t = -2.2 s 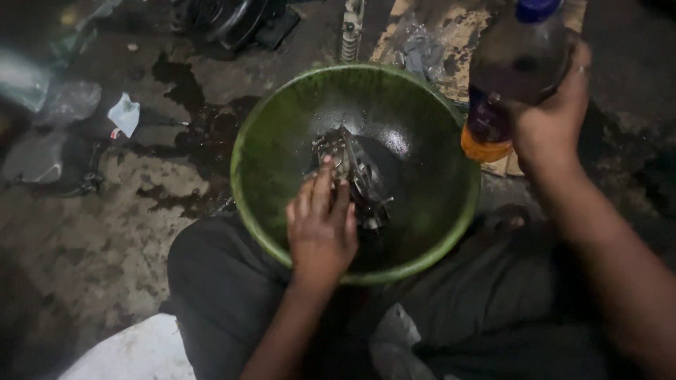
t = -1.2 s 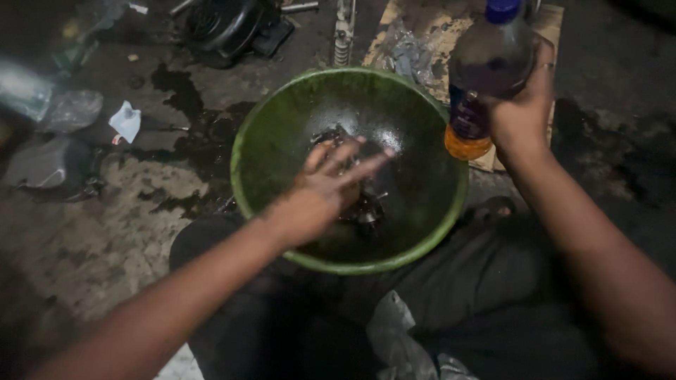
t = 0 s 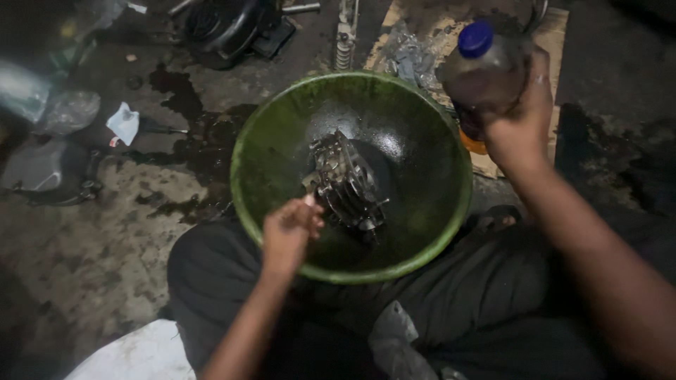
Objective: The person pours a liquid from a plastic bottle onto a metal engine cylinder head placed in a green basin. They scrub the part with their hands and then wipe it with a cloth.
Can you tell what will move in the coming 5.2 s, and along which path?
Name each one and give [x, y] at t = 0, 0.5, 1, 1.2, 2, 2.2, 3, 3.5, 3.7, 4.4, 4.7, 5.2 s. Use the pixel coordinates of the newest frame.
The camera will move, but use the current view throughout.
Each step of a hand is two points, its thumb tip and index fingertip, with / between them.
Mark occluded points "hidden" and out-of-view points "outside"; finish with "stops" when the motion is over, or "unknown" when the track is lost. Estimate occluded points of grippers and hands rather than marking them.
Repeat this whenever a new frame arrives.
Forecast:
plastic bottle with blue cap and orange liquid: [481, 87] [477, 95] [482, 98] [479, 93] [479, 90] [480, 90] [484, 87] [477, 85] [464, 99] [487, 84] [491, 84] [509, 69]
left hand: [312, 200]/[319, 211] [338, 202]/[328, 211] [337, 207]/[330, 208] [344, 211]/[329, 203] [320, 216]/[320, 203] [326, 210]/[321, 196] [308, 215]/[302, 219] [315, 217]/[317, 240] [328, 210]/[328, 223] [347, 192]/[312, 161] [358, 199]/[316, 165] [370, 184]/[314, 157]
right hand: [479, 105]/[508, 48] [476, 109]/[507, 51] [468, 109]/[505, 57] [474, 114]/[502, 55] [476, 110]/[508, 51] [477, 111]/[505, 52] [471, 100]/[514, 55] [480, 105]/[510, 47] [469, 125]/[472, 64] [422, 142]/[402, 128] [428, 122]/[412, 114] [445, 120]/[430, 100]

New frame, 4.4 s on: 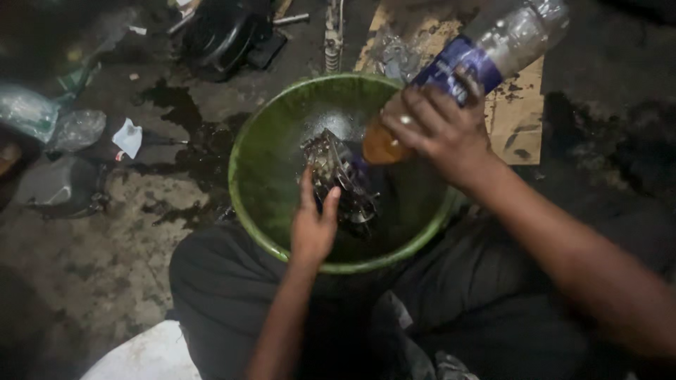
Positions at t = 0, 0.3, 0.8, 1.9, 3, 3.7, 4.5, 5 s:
plastic bottle with blue cap and orange liquid: [459, 79] [463, 79] [477, 64] [440, 100] [458, 143] [456, 159] [365, 262] [377, 292]
metal engine cylinder head: [338, 179] [338, 175] [339, 179] [327, 179] [337, 179] [321, 171] [314, 165] [320, 168]
left hand: [338, 187]/[304, 160] [349, 192]/[308, 164] [359, 178]/[306, 157] [296, 194]/[291, 163] [325, 181]/[286, 154] [283, 164]/[279, 168] [279, 164]/[278, 168] [278, 163]/[280, 167]
right hand: [406, 137]/[385, 124] [410, 118]/[393, 110] [425, 115]/[408, 96] [406, 141]/[390, 109] [427, 177]/[404, 135] [444, 163]/[435, 104] [368, 233]/[367, 225] [382, 266]/[373, 263]

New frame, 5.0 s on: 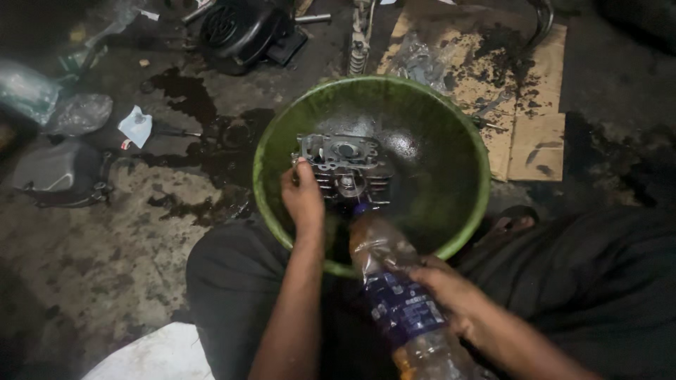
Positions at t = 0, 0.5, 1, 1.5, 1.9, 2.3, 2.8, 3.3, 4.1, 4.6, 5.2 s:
plastic bottle with blue cap and orange liquid: [399, 301] [403, 305] [404, 304] [405, 300] [407, 305] [405, 306] [403, 309] [406, 319] [406, 320] [404, 322] [508, 161]
metal engine cylinder head: [342, 169] [343, 171] [342, 170] [343, 172] [345, 173] [344, 174] [343, 176] [351, 182] [347, 183] stops
left hand: [301, 161]/[301, 165] [303, 162]/[301, 168] [302, 162]/[300, 166] [302, 163]/[305, 167] [304, 164]/[304, 169] [304, 165]/[303, 166] [311, 170]/[304, 170] [320, 182]/[308, 173] [307, 183]/[304, 177] [306, 185]/[305, 178] [305, 173]/[307, 184]
right hand: [408, 274]/[395, 270] [413, 278]/[403, 275] [413, 276]/[413, 276] [416, 271]/[415, 277] [402, 260]/[392, 271] [406, 265]/[397, 270] [408, 272]/[396, 281] [411, 281]/[398, 290] [412, 279]/[394, 285] [414, 284]/[400, 289] unknown

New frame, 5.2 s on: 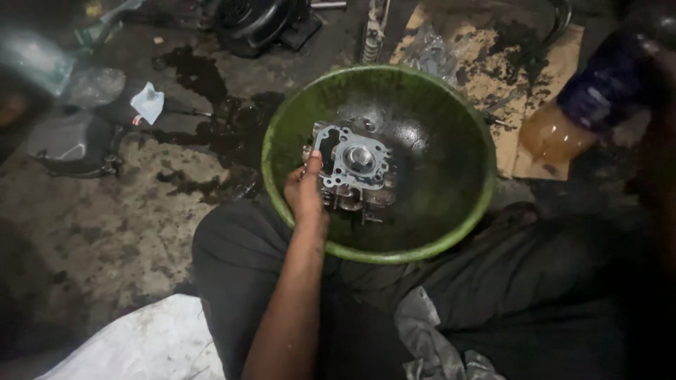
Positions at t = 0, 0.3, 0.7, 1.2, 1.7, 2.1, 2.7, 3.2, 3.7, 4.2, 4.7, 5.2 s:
plastic bottle with blue cap and orange liquid: [518, 154] [567, 89] [548, 91] stops
left hand: [315, 154]/[317, 166] [314, 153]/[319, 163] [313, 153]/[314, 163] [314, 170]/[331, 165] [321, 177]/[340, 168] [321, 176]/[340, 167] [325, 181]/[344, 172] [328, 182]/[344, 172] [330, 183]/[345, 176] [338, 176]/[334, 174] [336, 179]/[335, 179] [339, 180]/[327, 176]

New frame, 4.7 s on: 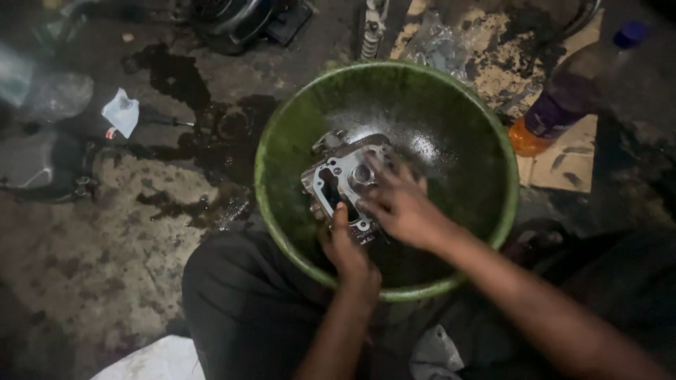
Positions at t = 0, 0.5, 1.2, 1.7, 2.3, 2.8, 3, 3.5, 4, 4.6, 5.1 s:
metal engine cylinder head: [354, 185] [359, 184] [380, 185] [425, 124] [411, 126] [413, 156] [434, 97] [392, 164] [407, 164] [364, 204] [329, 218]
grey cloth rag: [435, 355] [435, 355] [435, 355] [435, 355] [435, 355] [435, 355] [435, 355] [435, 355] [435, 355] [443, 378] outside
left hand: [339, 207]/[338, 203] [344, 209]/[328, 201] [366, 192]/[308, 167] [417, 132]/[365, 99] [406, 120]/[330, 84] [414, 123]/[344, 90] [397, 114]/[331, 97] [366, 154]/[336, 139] [405, 244]/[353, 204] [379, 249]/[304, 229] [351, 260]/[264, 257]
right hand: [366, 197]/[365, 186] [449, 174]/[438, 171] [425, 156]/[427, 154] [475, 97]/[489, 96] [492, 91]/[484, 90] [470, 96]/[471, 96] [486, 76]/[492, 98] [439, 123]/[449, 153] [497, 136]/[481, 146] outside/[466, 378] outside/[622, 319]

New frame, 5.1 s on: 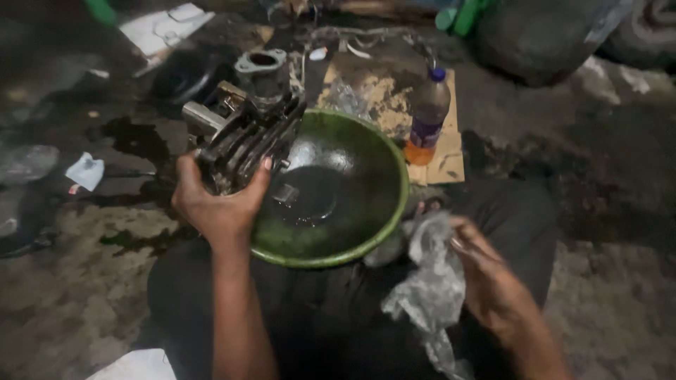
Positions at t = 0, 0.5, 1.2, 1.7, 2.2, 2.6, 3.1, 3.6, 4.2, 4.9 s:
metal engine cylinder head: [248, 135] [228, 125] [309, 120] [326, 165] [352, 218] [370, 218] [339, 212] [329, 224] [323, 230] [321, 223]
grey cloth rag: [428, 283] [515, 247] hidden hidden [356, 132] [359, 114] [390, 152] [372, 182] [369, 196] [364, 200]
left hand: [263, 160]/[218, 157] [248, 161]/[188, 162] [260, 163]/[262, 113] [225, 151]/[252, 122] [293, 229]/[314, 231] [335, 255]/[336, 242] [295, 225]/[288, 182] [286, 220]/[274, 180] [273, 219]/[261, 171] [274, 219]/[269, 181]
right hand: [464, 243]/[456, 223] [522, 173]/[561, 142] [393, 110]/[367, 112] [401, 140]/[385, 134] [410, 144]/[404, 138] [409, 120]/[401, 108] [414, 148]/[408, 139] [368, 207]/[360, 189] [374, 211]/[366, 203] [373, 208]/[371, 201]

